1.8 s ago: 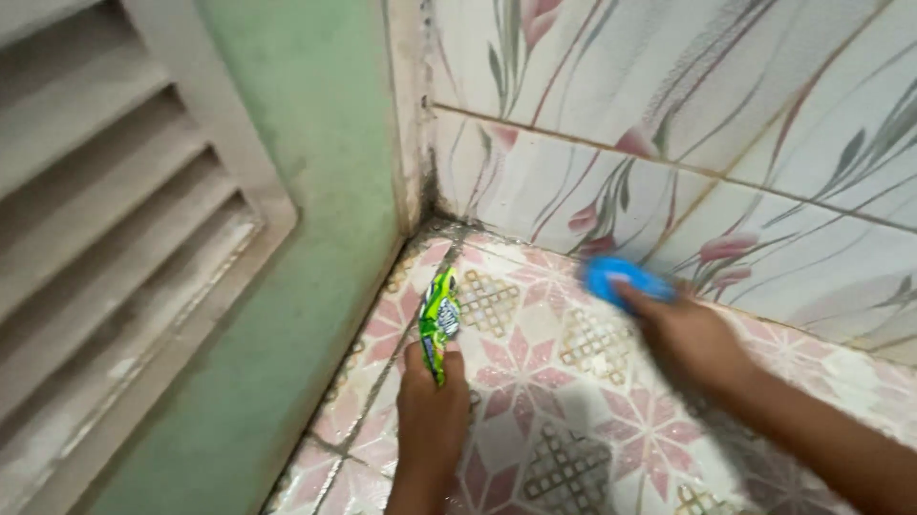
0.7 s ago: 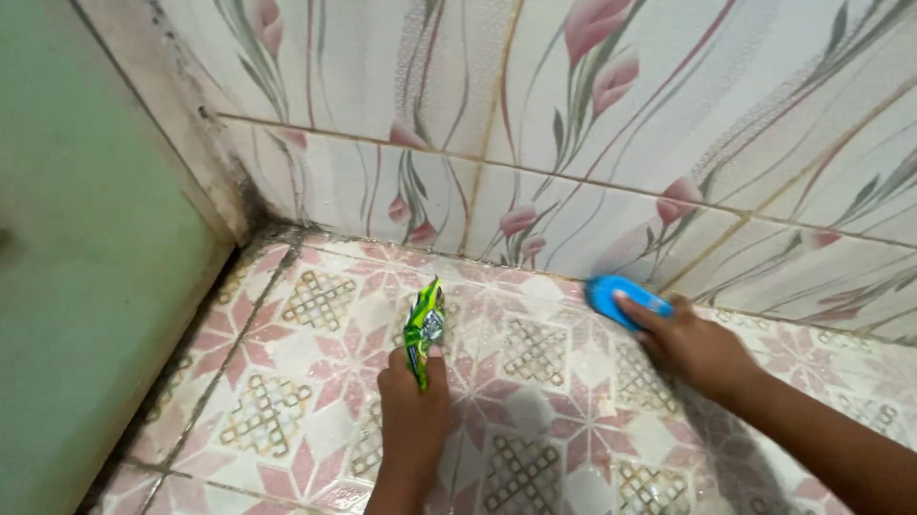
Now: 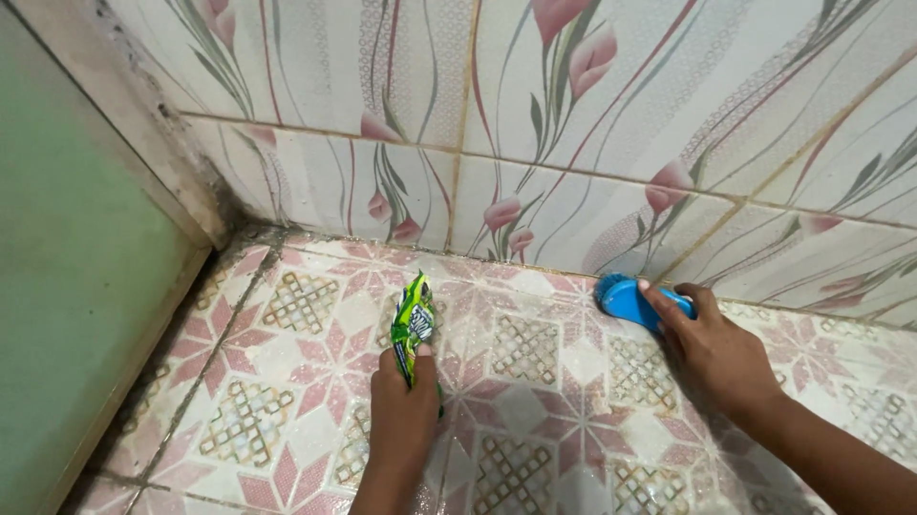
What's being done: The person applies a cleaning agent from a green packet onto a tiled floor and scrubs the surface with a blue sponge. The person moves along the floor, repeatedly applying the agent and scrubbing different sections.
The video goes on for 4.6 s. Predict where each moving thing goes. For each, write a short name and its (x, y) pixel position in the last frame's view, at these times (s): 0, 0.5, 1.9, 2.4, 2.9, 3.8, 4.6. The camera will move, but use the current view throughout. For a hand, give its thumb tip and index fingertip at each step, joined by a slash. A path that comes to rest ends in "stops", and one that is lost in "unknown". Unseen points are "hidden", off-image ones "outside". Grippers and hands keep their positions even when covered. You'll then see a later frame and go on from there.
green detergent packet: (414, 326) (416, 325) (407, 334) (206, 439) (161, 472) outside outside
blue scrub brush: (642, 303) (618, 292) (532, 291) (407, 353) (316, 424) (125, 514) (156, 348)
left hand: (423, 353)/(424, 367) (426, 352)/(425, 366) (414, 361)/(414, 373) (221, 466)/(219, 465) (165, 509)/(178, 500) outside outside
right hand: (659, 334)/(645, 282) (633, 321)/(604, 279) (534, 321)/(522, 278) (403, 360)/(419, 335) (288, 443)/(375, 401) outside/(95, 509) (165, 378)/(150, 328)

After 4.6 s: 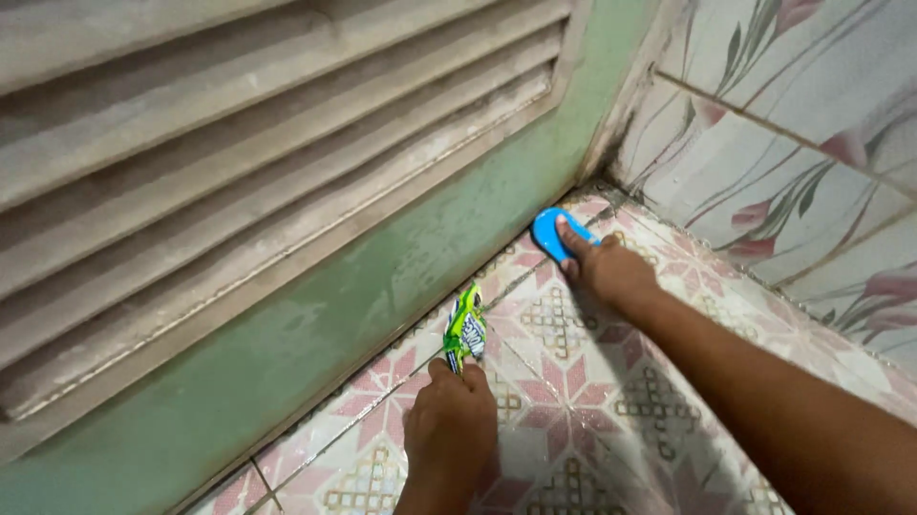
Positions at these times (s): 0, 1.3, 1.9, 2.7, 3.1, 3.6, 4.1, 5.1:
green detergent packet: (464, 332) (481, 341) (404, 341) (364, 408) (408, 380) (537, 367) (587, 404) (673, 445)
blue scrub brush: (563, 237) (513, 320) (433, 414) (524, 383) (506, 404) (790, 473) (744, 480) (784, 504)
left hand: (470, 371)/(455, 384) (481, 385)/(459, 394) (396, 384)/(378, 388) (336, 435)/(346, 397) (383, 399)/(384, 375) (530, 388)/(519, 349) (573, 413)/(561, 413) (662, 448)/(647, 440)
right hand: (562, 261)/(562, 222) (524, 356)/(516, 314) (429, 462)/(423, 413) (535, 384)/(528, 439) (513, 453)/(506, 397) (777, 509)/(799, 454) (747, 496)/(759, 449) outside/(793, 481)

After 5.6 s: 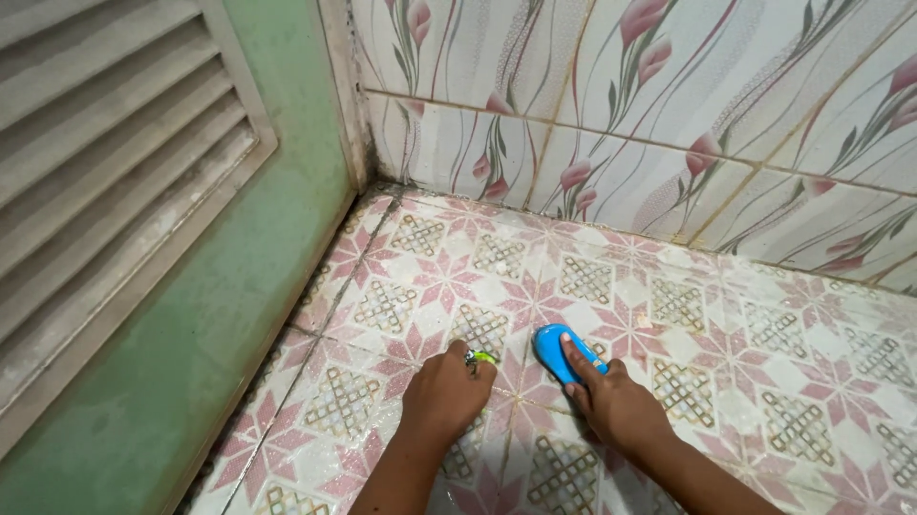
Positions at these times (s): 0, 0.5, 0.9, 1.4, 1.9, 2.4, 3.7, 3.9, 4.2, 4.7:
green detergent packet: (477, 359) (398, 327) (338, 354) (319, 371) (307, 371) (345, 367) (322, 372) stops
blue scrub brush: (569, 358) (468, 386) (662, 342) (479, 370) (381, 406) (535, 344) (405, 371) (446, 396) (496, 403) (592, 397)
left hand: (481, 366)/(463, 363) (400, 344)/(396, 330) (343, 362)/(331, 329) (328, 397)/(300, 358) (321, 395)/(285, 359) (351, 395)/(332, 372) (326, 399)/(311, 384) (322, 402)/(307, 391) (330, 398)/(315, 388) (322, 400)/(312, 384)
right hand: (570, 388)/(566, 339) (465, 396)/(467, 373) (660, 369)/(665, 324) (493, 408)/(480, 360) (391, 444)/(377, 389) (543, 377)/(545, 344) (415, 405)/(398, 360) (475, 428)/(434, 381) (518, 440)/(486, 392) (612, 432)/(586, 389)

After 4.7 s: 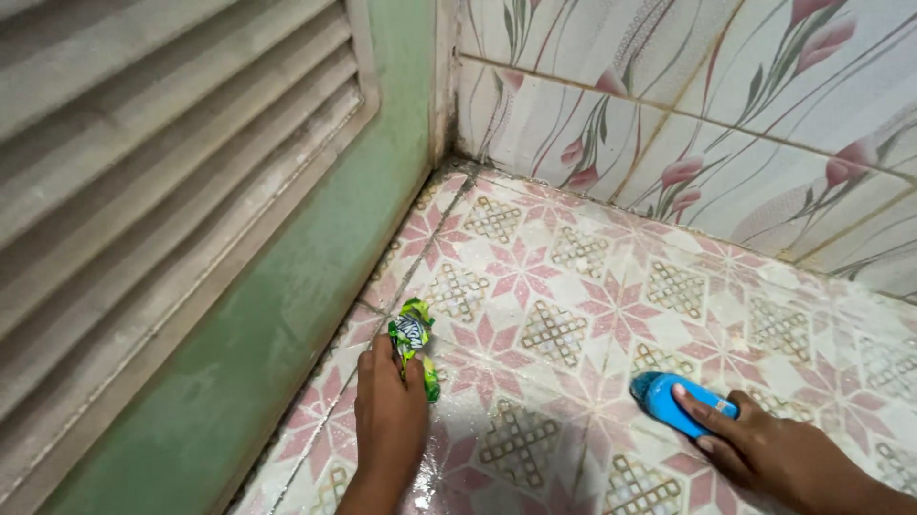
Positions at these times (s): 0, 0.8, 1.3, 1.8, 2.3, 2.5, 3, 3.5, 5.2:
green detergent packet: (411, 338) (457, 303) (483, 307) (508, 313) (506, 317) (499, 316) (558, 284) (583, 314) (666, 347)
blue scrub brush: (685, 405) (728, 343) (905, 413) (724, 344) (546, 313) (751, 323) (608, 361) (829, 405) outside
left hand: (413, 364)/(401, 346) (465, 331)/(447, 321) (493, 337)/(472, 327) (516, 343)/(499, 340) (517, 348)/(498, 341) (512, 347)/(493, 347) (563, 322)/(544, 313) (588, 348)/(572, 341) (672, 380)/(654, 367)
right hand: (705, 445)/(677, 395) (717, 380)/(731, 359) (889, 440)/outside (733, 408)/(737, 333) (535, 350)/(542, 297) (744, 363)/(748, 317) (609, 402)/(608, 348) (842, 413)/(811, 464) outside

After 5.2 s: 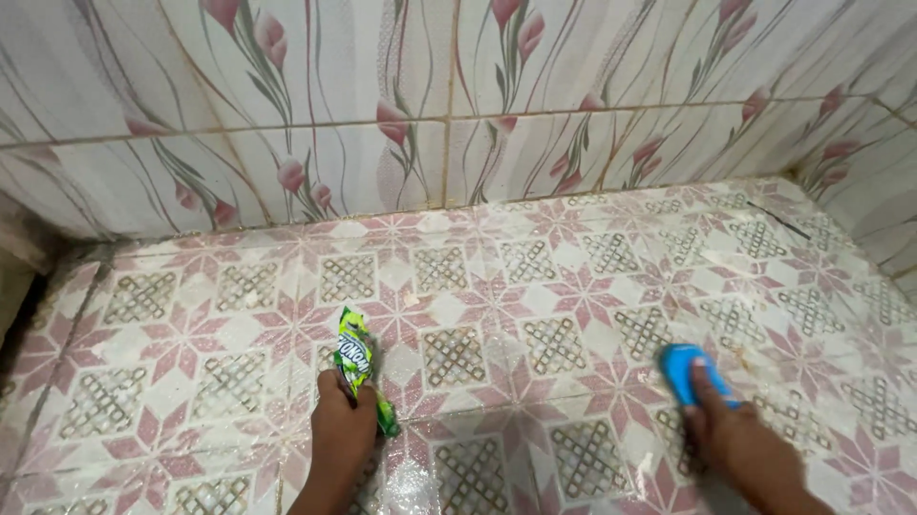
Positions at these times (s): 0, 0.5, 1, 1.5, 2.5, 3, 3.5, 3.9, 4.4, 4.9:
green detergent packet: (354, 359) (356, 357) (369, 358) (367, 364) (369, 369) (371, 361) (368, 361) (365, 374) (354, 397) (371, 434)
blue scrub brush: (696, 381) (586, 382) (469, 391) (555, 328) (557, 280) (441, 344) (518, 346) (693, 377) (454, 412) (463, 419)
left hand: (367, 388)/(355, 381) (367, 385)/(356, 380) (379, 387)/(369, 389) (379, 392)/(370, 395) (385, 396)/(372, 394) (387, 388)/(376, 390) (381, 391)/(371, 390) (379, 402)/(369, 402) (364, 443)/(339, 417) (385, 486)/(359, 448)
right hand: (674, 413)/(684, 369) (588, 400)/(596, 422) (489, 424)/(475, 374) (562, 373)/(561, 369) (560, 312)/(561, 269) (458, 374)/(449, 324) (535, 388)/(542, 369) (677, 382)/(683, 416) (465, 455)/(458, 400) (469, 459)/(459, 395)

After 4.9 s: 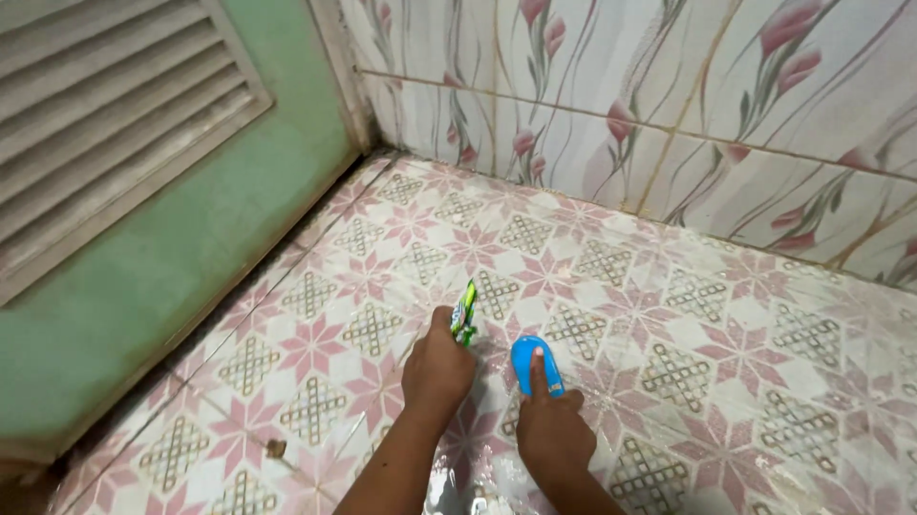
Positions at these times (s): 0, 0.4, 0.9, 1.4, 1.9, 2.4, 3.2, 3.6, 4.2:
green detergent packet: (464, 316) (427, 350) (414, 353) (395, 375) (412, 398) (412, 396) (412, 389) (368, 379) (313, 397)
blue scrub brush: (536, 369) (529, 375) (534, 372) (525, 388) (520, 393) (519, 398) (513, 401) (517, 389) (556, 376)
left hand: (454, 351)/(453, 321) (432, 364)/(435, 348) (398, 382)/(408, 375) (373, 400)/(382, 393) (397, 414)/(395, 390) (412, 406)/(406, 392) (404, 393)/(407, 380) (359, 388)/(371, 372) (310, 411)/(314, 392)
right hand: (523, 400)/(544, 351) (520, 405)/(536, 355) (528, 403)/(536, 353) (522, 417)/(526, 367) (518, 423)/(523, 372) (512, 426)/(522, 376) (507, 430)/(518, 380) (506, 417)/(527, 371) (534, 401)/(551, 354)

